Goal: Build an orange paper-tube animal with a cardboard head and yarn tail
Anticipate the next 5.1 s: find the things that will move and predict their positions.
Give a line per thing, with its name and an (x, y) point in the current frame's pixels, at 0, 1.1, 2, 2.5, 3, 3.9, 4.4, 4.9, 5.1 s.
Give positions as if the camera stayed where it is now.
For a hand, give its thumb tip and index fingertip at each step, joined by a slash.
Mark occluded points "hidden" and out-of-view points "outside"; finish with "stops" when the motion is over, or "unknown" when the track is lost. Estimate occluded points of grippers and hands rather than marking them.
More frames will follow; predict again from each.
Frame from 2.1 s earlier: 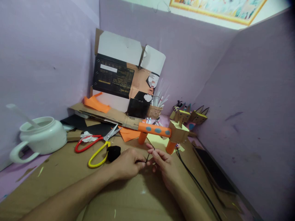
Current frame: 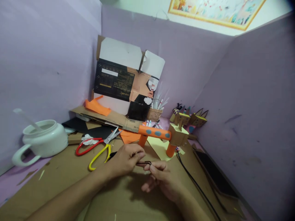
black yarn strand: (146, 163) (149, 157) (147, 160) (156, 163) (153, 156) (152, 165) (155, 157) (153, 155) (152, 156)
left hand: (143, 154)/(143, 159) (142, 166)/(138, 173) (144, 161)/(146, 167) (142, 154)/(142, 159) (145, 168)/(142, 176) (141, 153)/(141, 157) (145, 161)/(150, 166) (146, 170)/(145, 173) (147, 167)/(145, 171)
right hand: (148, 166)/(143, 170) (161, 156)/(156, 157) (142, 170)/(139, 178) (167, 174)/(164, 180) (152, 159)/(147, 162) (159, 174)/(156, 181) (162, 160)/(160, 166) (148, 158)/(145, 162) (147, 160)/(143, 163)

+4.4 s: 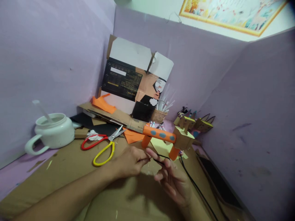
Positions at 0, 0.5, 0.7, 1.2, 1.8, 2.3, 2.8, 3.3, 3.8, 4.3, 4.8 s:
black yarn strand: (159, 158) (157, 156) (156, 157) (152, 159) (159, 159) (156, 156) (152, 158) (159, 162) (152, 163) (151, 157) (162, 155)
left hand: (149, 161)/(153, 166) (149, 170)/(148, 173) (150, 168)/(148, 171) (148, 165)/(148, 168) (146, 155)/(148, 160) (143, 170)/(142, 172) (149, 163)/(149, 167) (148, 152)/(151, 149) (152, 166)/(152, 165) (152, 161)/(152, 162) (148, 153)/(144, 157)
right hand: (167, 162)/(165, 167) (152, 159)/(148, 162) (151, 161)/(146, 163) (148, 167)/(147, 174) (167, 157)/(167, 165) (160, 155)/(159, 160) (150, 161)/(147, 163) (161, 157)/(160, 164) (157, 166)/(155, 172) (159, 160)/(156, 166) (167, 152)/(163, 154)

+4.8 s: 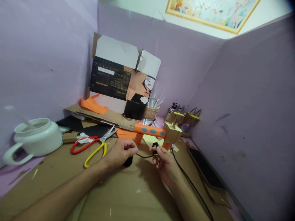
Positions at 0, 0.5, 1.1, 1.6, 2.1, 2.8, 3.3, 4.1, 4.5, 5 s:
black yarn strand: (153, 150) (150, 155) (148, 152) (148, 153) (141, 162) (144, 165) (143, 166) (144, 161) stops
left hand: (138, 150)/(135, 154) (140, 156)/(143, 136) (146, 155)/(141, 156) (142, 154)/(140, 155) (141, 147)/(141, 138) (149, 159)/(142, 170) (149, 160)/(141, 166) (148, 155)/(142, 161) (149, 156)/(142, 165) (148, 155)/(145, 156)
right hand: (156, 148)/(153, 149) (157, 159)/(154, 166) (153, 152)/(150, 153) (156, 150)/(154, 152) (149, 161)/(143, 163) (149, 164)/(142, 163) (148, 162)/(143, 162) (145, 158)/(142, 155) (146, 158)/(145, 158) (147, 156)/(148, 157)

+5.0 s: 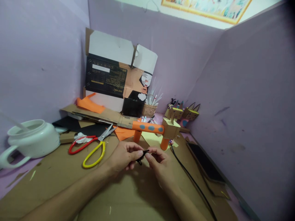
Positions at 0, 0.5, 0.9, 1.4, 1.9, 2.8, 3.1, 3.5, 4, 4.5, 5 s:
left hand: (145, 152)/(143, 153) (143, 152)/(142, 155) (145, 155)/(142, 155) (143, 158)/(141, 158) (140, 156)/(141, 159) (146, 153)/(143, 151) (149, 156)/(148, 159) (145, 154)/(141, 159) (144, 157)/(140, 161) (145, 160)/(142, 163) (144, 158)/(144, 159)
right hand: (145, 153)/(146, 154) (144, 155)/(145, 157) (144, 155)/(144, 156) (143, 156)/(142, 157) (143, 157)/(140, 156) (148, 154)/(147, 158) (146, 153)/(145, 157) (144, 152)/(141, 150) (141, 158)/(141, 152) (142, 160)/(143, 158) (144, 158)/(141, 151)

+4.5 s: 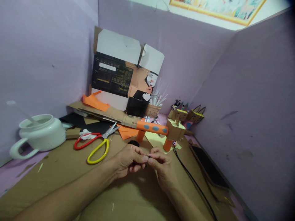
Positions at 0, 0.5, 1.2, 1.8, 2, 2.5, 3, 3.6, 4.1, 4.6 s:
black yarn strand: (148, 159) (147, 160) (148, 161) (150, 174) (150, 174) (148, 170) (163, 155) (152, 145) (151, 147) (155, 143)
left hand: (150, 160)/(146, 162) (149, 158)/(148, 158) (154, 157)/(149, 157) (148, 164)/(150, 170) (146, 162)/(149, 167) (143, 159)/(144, 164) (154, 150)/(156, 144) (152, 150)/(151, 148) (148, 150)/(146, 149) (149, 150)/(150, 148)
right hand: (146, 160)/(147, 157) (148, 158)/(145, 150) (151, 156)/(150, 157) (148, 166)/(146, 170) (147, 166)/(145, 168) (148, 164)/(145, 165) (166, 147)/(164, 147) (158, 137)/(156, 138) (158, 138)/(156, 141) (159, 138)/(158, 140)

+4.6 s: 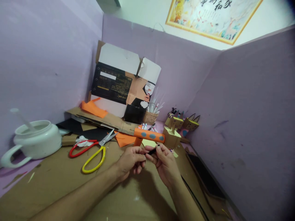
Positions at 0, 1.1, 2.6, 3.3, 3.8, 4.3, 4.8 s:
black yarn strand: (152, 152) (147, 157) (138, 173) (144, 161) (146, 157) (146, 156) (148, 156)
left hand: (147, 159)/(147, 157) (132, 159)/(133, 160) (137, 160)/(141, 164) (134, 147)/(136, 147) (145, 165)/(141, 168) (147, 163)/(145, 160) (144, 163)/(141, 160)
right hand: (156, 146)/(155, 148) (150, 149)/(152, 153) (135, 166)/(138, 169) (147, 154)/(146, 158) (149, 152)/(149, 152) (150, 151)/(150, 152) (152, 152)/(153, 151)

